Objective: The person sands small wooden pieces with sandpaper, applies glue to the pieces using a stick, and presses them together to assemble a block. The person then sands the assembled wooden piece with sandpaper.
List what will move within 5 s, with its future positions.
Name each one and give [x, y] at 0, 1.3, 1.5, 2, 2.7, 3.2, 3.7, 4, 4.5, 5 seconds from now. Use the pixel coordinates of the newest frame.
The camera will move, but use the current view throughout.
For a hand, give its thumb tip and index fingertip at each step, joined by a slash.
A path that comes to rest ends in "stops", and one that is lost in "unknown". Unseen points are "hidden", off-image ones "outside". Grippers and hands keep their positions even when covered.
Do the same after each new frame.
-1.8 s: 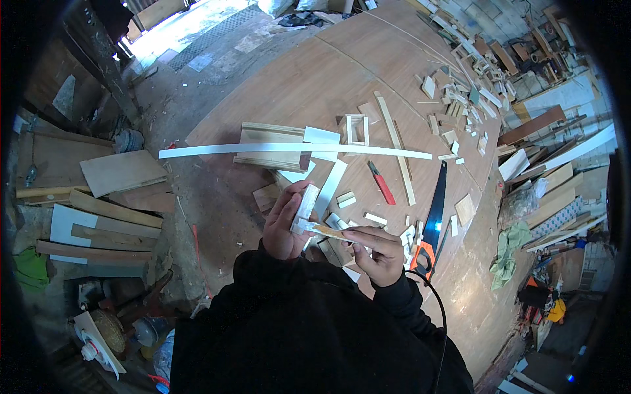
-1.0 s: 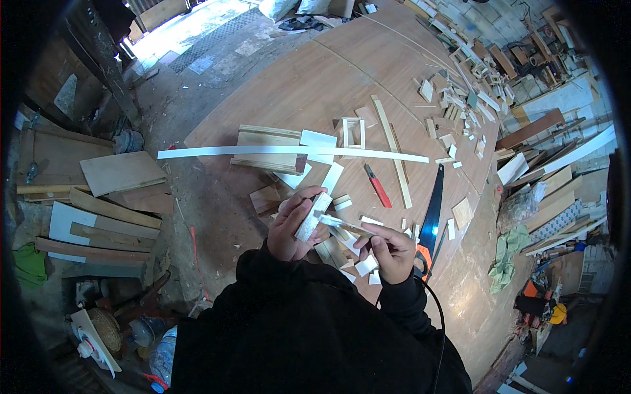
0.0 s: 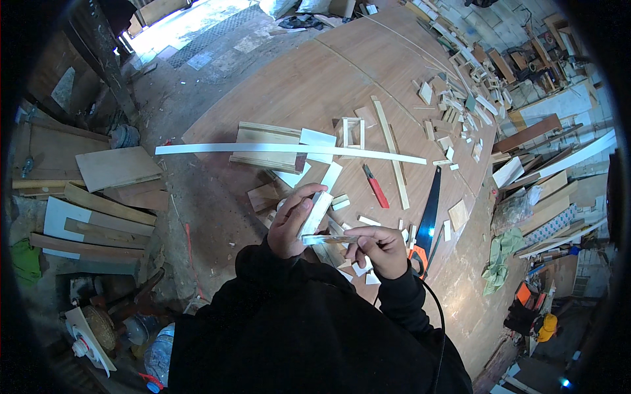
small pale wooden block: [315, 217] [292, 211] [278, 211] [319, 231] [317, 208] [305, 200] [304, 201] stops
small glue brush with wooden handle: [332, 239] [354, 178] [365, 182] [400, 208] [423, 240] [416, 232] [412, 240] stops
left hand: [304, 205]/[321, 188] [284, 201]/[298, 185] [267, 202]/[282, 186] [309, 224]/[316, 227] [310, 207]/[316, 213] [299, 205]/[305, 206] [322, 228]/[328, 211] [321, 232]/[331, 220] [308, 210]/[296, 199] [301, 205]/[293, 197]
right hand: [363, 236]/[349, 230] [374, 190]/[362, 181] [386, 196]/[374, 186] [415, 225]/[405, 214] [438, 252]/[428, 244] [430, 243]/[421, 237] [426, 250]/[418, 243] stops

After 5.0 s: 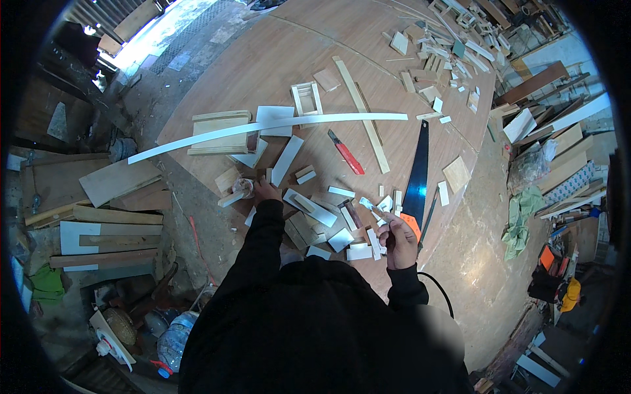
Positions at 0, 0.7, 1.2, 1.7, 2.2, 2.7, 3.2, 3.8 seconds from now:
small pale wooden block: [268, 175] [284, 169] [288, 164] stops
small glue brush with wooden handle: [377, 211] [375, 207] [380, 205] [377, 206] [369, 214] [301, 210] [257, 194] [249, 191]
small pale wooden block: [304, 203] [304, 203] [304, 203] [304, 203] [305, 194] [254, 224] [217, 230] [202, 220]
left hand: [272, 183]/[262, 176] [280, 173]/[281, 178] [281, 168]/[285, 170] [288, 193]/[288, 185] [303, 200]/[305, 193] [252, 224]/[259, 216] [215, 230]/[219, 228] [199, 219]/[204, 216]
right hand: [396, 222]/[387, 215] [394, 217]/[384, 211] [397, 215]/[388, 208] [395, 215]/[385, 210] [390, 225]/[380, 217] [324, 215]/[313, 207] [261, 197]/[264, 191] [250, 195]/[250, 190]

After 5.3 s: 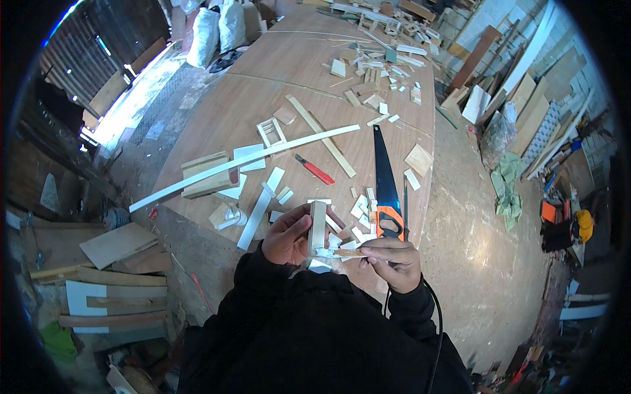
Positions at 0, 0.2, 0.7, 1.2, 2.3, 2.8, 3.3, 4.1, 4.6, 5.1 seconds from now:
small glue brush with wooden handle: [341, 253] [352, 245] [361, 238] [357, 233] [366, 223] [361, 245] [360, 235] [364, 218] [357, 226] [361, 208]
small pale wooden block: [317, 228] [328, 238] [333, 229] [338, 227] [343, 229] [343, 233] [342, 235] [337, 230] [340, 232] [341, 234]
left hand: [301, 220]/[326, 210] [315, 225]/[335, 214] [316, 222]/[335, 209] [323, 218]/[342, 205] [330, 220]/[339, 201] [328, 223]/[335, 203] [329, 224]/[337, 206] [323, 219]/[330, 202] [325, 221]/[332, 203] [326, 224]/[335, 204]
right hand: [372, 259]/[364, 248] [381, 253]/[371, 244] [390, 244]/[383, 231] [387, 232]/[375, 225] [389, 225]/[378, 218] [387, 236]/[374, 232] [384, 231]/[372, 226] [391, 227]/[385, 219] [380, 228]/[369, 224] [387, 209]/[376, 203]

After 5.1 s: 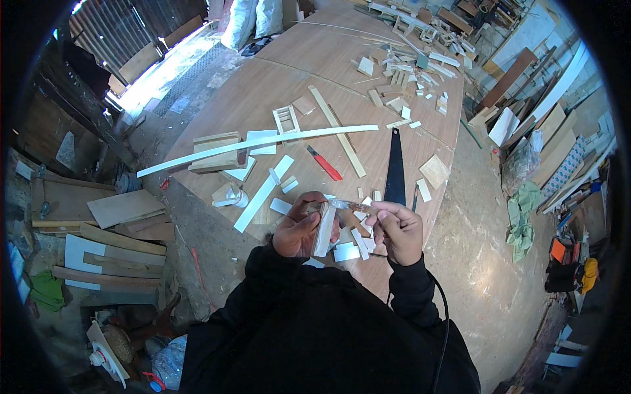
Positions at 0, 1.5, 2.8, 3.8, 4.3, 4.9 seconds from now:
small glue brush with wooden handle: [355, 207] [346, 225] [336, 244] [325, 243] [325, 215] [293, 228]
small pale wooden block: [324, 230] [323, 227] [316, 224] [306, 231] [295, 237] [275, 226]
left hand: [311, 216]/[325, 197] [309, 214]/[321, 196] [302, 210]/[314, 192] [292, 217]/[303, 200] [282, 222]/[292, 205] [265, 213]/[274, 198]
right hand: [382, 213]/[372, 205] [366, 227]/[357, 221] [364, 241]/[354, 235] [358, 234]/[348, 228] [353, 219]/[345, 212] [320, 227]/[312, 221]

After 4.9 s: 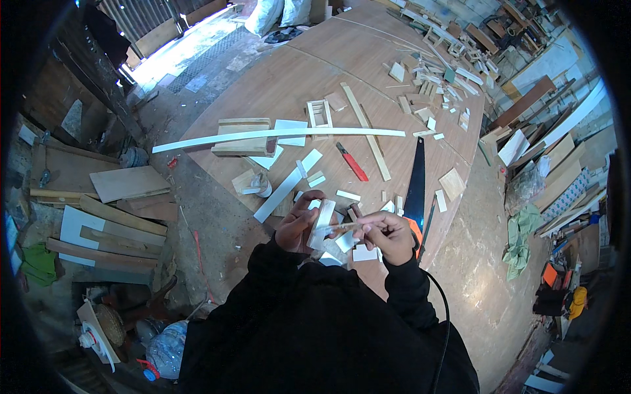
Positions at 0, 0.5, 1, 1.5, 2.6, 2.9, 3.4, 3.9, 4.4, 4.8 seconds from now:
small glue brush with wooden handle: [341, 228] [309, 177] [271, 186] [267, 183] [256, 188] stops
small pale wooden block: [321, 224] [250, 196] [210, 195] [209, 186] [214, 192] [213, 192] [218, 195] [222, 201] [269, 223] [309, 240]
flat rectangular plywood piece: hidden [307, 228] [307, 228] [307, 228] [307, 228] [307, 228] [304, 222] [329, 199] [355, 215] [356, 235]
left hand: [313, 210]/[323, 195] [241, 189]/[247, 178] [200, 190]/[204, 181] [200, 180]/[205, 173] [205, 185]/[210, 178] [204, 186]/[209, 179] [208, 191]/[213, 181] [213, 195]/[216, 184] [260, 217]/[261, 204] [293, 234]/[289, 212]
right hand: [365, 229]/[358, 222] [329, 184]/[327, 179] [276, 190]/[282, 186] [270, 188]/[278, 185] [280, 194]/[284, 190] [322, 207]/[328, 202] [302, 240]/[314, 211] [359, 197]/[312, 186] [363, 223]/[348, 202] [360, 246]/[353, 204]

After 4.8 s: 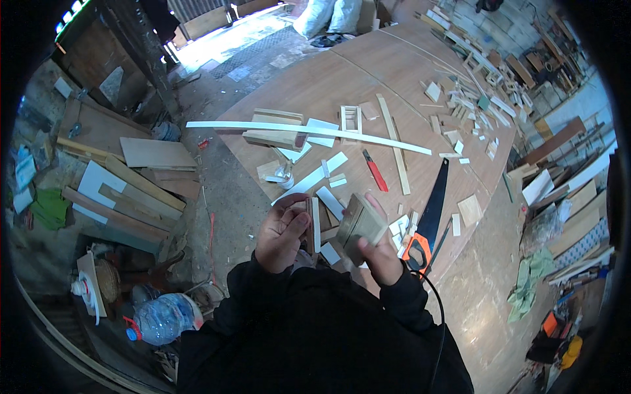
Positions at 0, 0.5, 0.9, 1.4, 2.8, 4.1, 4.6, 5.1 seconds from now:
small pale wooden block: [314, 225] [329, 243] [344, 252] [341, 248] [344, 269] [349, 263] stops
flat rectangular plywood piece: [361, 230] [357, 249] [358, 253] [364, 250] [359, 268] [362, 261] stops
left hand: [300, 215]/[302, 196] [317, 232]/[319, 212] [336, 245]/[335, 219] [337, 245]/[334, 218] [338, 266]/[335, 231] [346, 260]/[340, 225] [350, 264]/[344, 229] [351, 265]/[344, 227]
right hand: [362, 240]/[365, 201] [331, 290]/[358, 212] [333, 297]/[355, 215] [333, 299]/[355, 214] [335, 307]/[350, 223] [334, 299]/[352, 217] stops

